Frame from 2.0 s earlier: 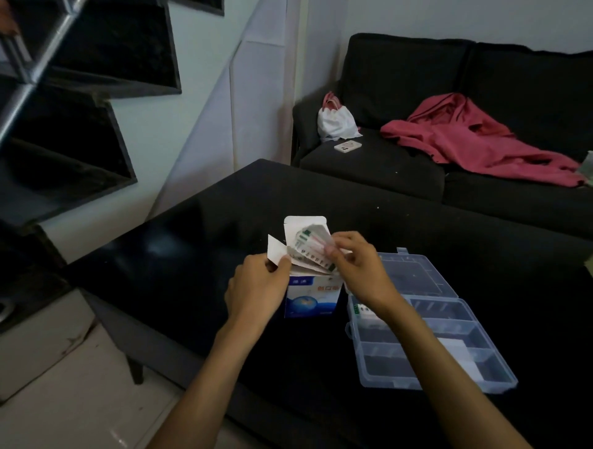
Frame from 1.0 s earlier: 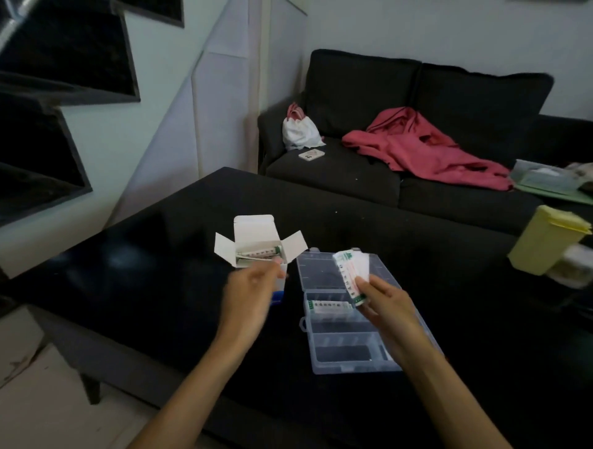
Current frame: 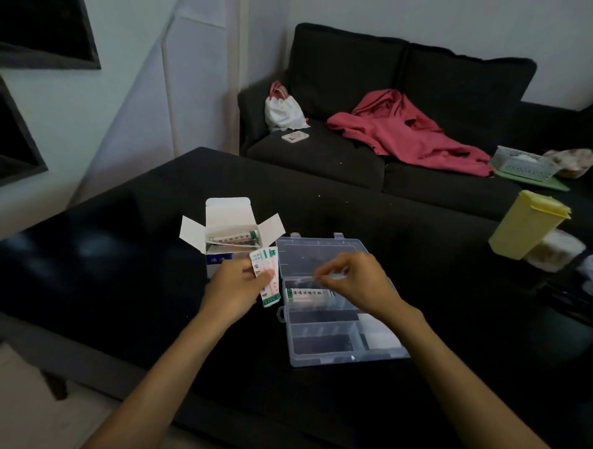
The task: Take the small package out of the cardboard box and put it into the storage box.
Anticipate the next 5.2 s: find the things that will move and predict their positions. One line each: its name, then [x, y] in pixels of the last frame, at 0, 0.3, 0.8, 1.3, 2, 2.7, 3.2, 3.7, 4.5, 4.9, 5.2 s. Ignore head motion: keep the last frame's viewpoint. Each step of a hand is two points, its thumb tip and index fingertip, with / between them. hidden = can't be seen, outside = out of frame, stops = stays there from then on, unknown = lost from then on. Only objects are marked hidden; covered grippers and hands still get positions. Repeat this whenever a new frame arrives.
bunch of wrapped bandages: [267, 276] [265, 275] [280, 275] [301, 265] [299, 259] [312, 256] [316, 281] [316, 282] [313, 283] stops
left hand: [269, 271]/[270, 263] [267, 270]/[269, 260] [280, 273]/[283, 264] [294, 285]/[302, 282] [288, 272]/[296, 269] [306, 277]/[303, 258] [304, 288]/[303, 284] [307, 291]/[303, 296] [302, 288]/[309, 289] [300, 292]/[309, 291] [300, 293]/[309, 292]
right hand: [315, 277]/[311, 274] [307, 289]/[301, 284] [314, 299]/[302, 288] [321, 269]/[309, 258] [310, 264]/[303, 263] [317, 263]/[316, 253] [321, 289]/[319, 286] [313, 286]/[311, 277] [334, 290]/[335, 281] [325, 291]/[327, 284] [319, 299]/[319, 296]

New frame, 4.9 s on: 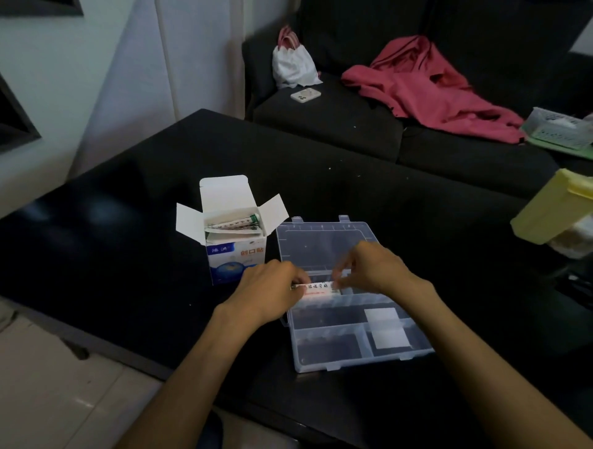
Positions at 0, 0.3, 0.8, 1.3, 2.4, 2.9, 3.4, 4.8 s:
bunch of wrapped bandages: hidden hidden hidden hidden [253, 236] [255, 196] [308, 246] [307, 254]
left hand: [306, 283]/[315, 281] [305, 285]/[315, 282] [303, 297]/[309, 275] [298, 248]/[300, 230] [220, 244]/[224, 232] [199, 224]/[201, 225] [298, 236]/[295, 233] [309, 255]/[313, 242]
right hand: [331, 281]/[334, 273] [325, 289]/[325, 285] [327, 283]/[327, 283] [341, 249]/[339, 253] [256, 234]/[251, 217] [260, 204]/[251, 204] [311, 254]/[309, 245] [316, 254]/[313, 245]

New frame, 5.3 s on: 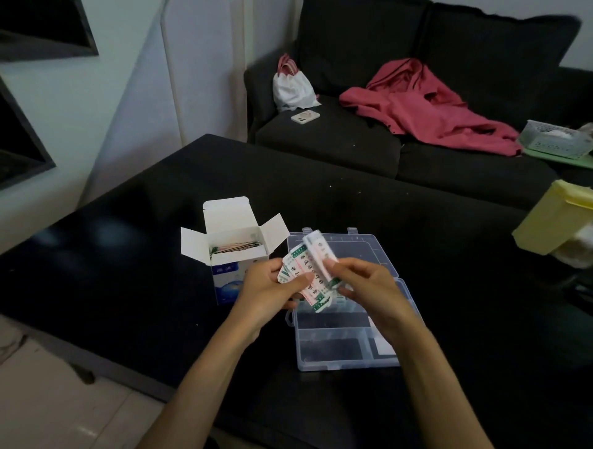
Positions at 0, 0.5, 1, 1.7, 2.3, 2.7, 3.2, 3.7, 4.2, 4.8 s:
bunch of wrapped bandages: [310, 273] [307, 274] [324, 310] [321, 323] [325, 323] [323, 324] [328, 317] stops
left hand: [312, 273]/[309, 268] [309, 265]/[306, 256] [318, 302]/[321, 289] [312, 310]/[315, 312] [310, 308]/[324, 302] [310, 305]/[320, 301] [303, 301]/[288, 304] [310, 296]/[300, 295] [216, 242]/[206, 225] [222, 266]/[220, 242]
right hand: [326, 261]/[320, 267] [315, 283]/[311, 271] [342, 303]/[329, 293] [333, 313]/[337, 309] [343, 316]/[356, 304] [359, 307]/[366, 309] [347, 303]/[347, 304] [353, 302]/[353, 307] [281, 239]/[267, 225] [248, 245]/[243, 235]

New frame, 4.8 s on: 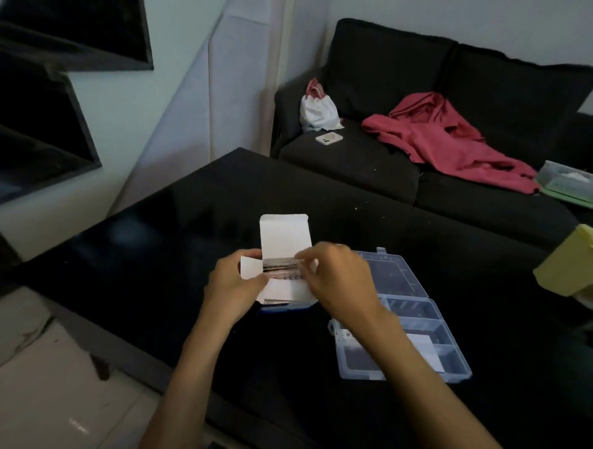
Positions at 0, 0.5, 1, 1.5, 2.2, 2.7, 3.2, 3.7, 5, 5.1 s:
bunch of wrapped bandages: hidden [284, 272] [278, 252] [363, 272] [351, 289] [364, 289] [360, 290] [359, 286] [364, 304] [366, 307]
left hand: [268, 278]/[268, 255] [269, 269]/[250, 247] [264, 274]/[240, 242] [312, 251]/[313, 251] [360, 288]/[361, 285] [364, 292]/[363, 284] [360, 292]/[360, 285] [359, 290]/[367, 280] [354, 280]/[367, 295] [355, 273]/[368, 299]
right hand: [296, 261]/[290, 251] [286, 264]/[288, 256] [289, 243]/[288, 237] [368, 283]/[362, 275] [365, 299]/[356, 294] [382, 288]/[373, 285] [381, 290]/[379, 281] [365, 310]/[360, 293] [379, 304]/[375, 306] [378, 308]/[374, 311]

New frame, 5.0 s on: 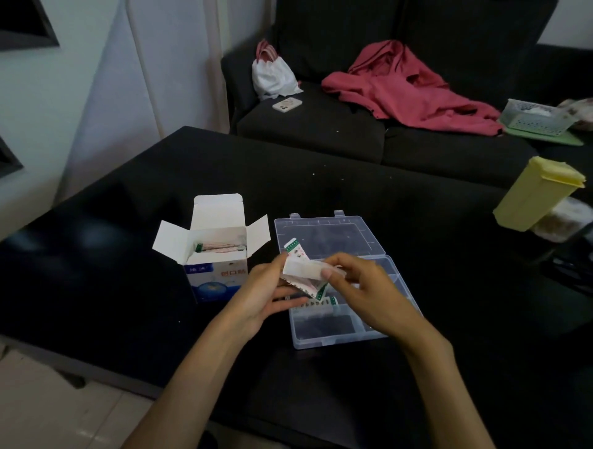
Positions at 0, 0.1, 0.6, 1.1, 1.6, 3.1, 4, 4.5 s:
bunch of wrapped bandages: [306, 271] [307, 275] [302, 268] [301, 257] [304, 257] [316, 264] [315, 298] [307, 303]
left hand: [294, 248]/[310, 261] [293, 240]/[312, 266] [287, 249]/[310, 258] [291, 245]/[307, 246] [282, 227]/[299, 242] [320, 265]/[326, 270] [284, 273]/[290, 281] [291, 284]/[290, 280]
right hand: [320, 269]/[314, 272] [320, 274]/[314, 277] [324, 272]/[311, 255] [319, 256]/[319, 255] [313, 261]/[304, 256] [305, 262]/[300, 253] [323, 290]/[318, 285] [312, 296]/[312, 290]

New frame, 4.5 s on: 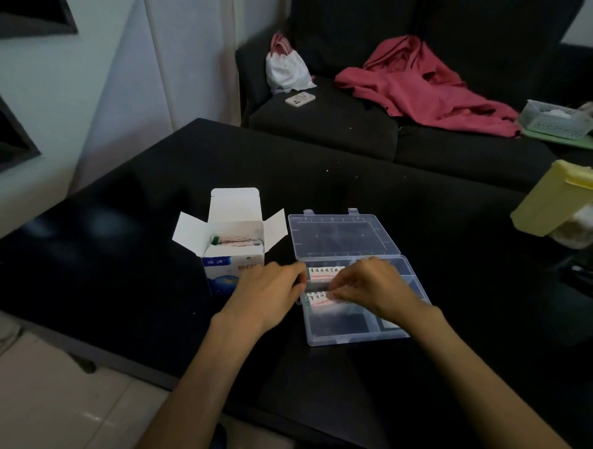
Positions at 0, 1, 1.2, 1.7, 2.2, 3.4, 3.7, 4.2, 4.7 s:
blue and white cardboard box: [233, 255] [233, 255] [233, 255] [233, 255] [233, 255] [234, 254] [249, 258] [250, 258] [248, 245]
bunch of wrapped bandages: hidden hidden hidden hidden hidden hidden [241, 247] [247, 235] [292, 235]
left hand: [307, 280]/[306, 276] [314, 286]/[308, 282] [312, 285]/[310, 283] [314, 283]/[318, 277] [311, 284]/[316, 283] [194, 238]/[178, 205] [215, 251]/[213, 235] [204, 238]/[210, 229] [233, 206]/[255, 242]
right hand: [327, 293]/[326, 287] [342, 295]/[362, 281] [346, 296]/[363, 285] [345, 295]/[360, 302] [339, 292]/[338, 281] [233, 224]/[227, 219] [249, 260]/[249, 246] [248, 241]/[248, 242] [301, 243]/[287, 230]

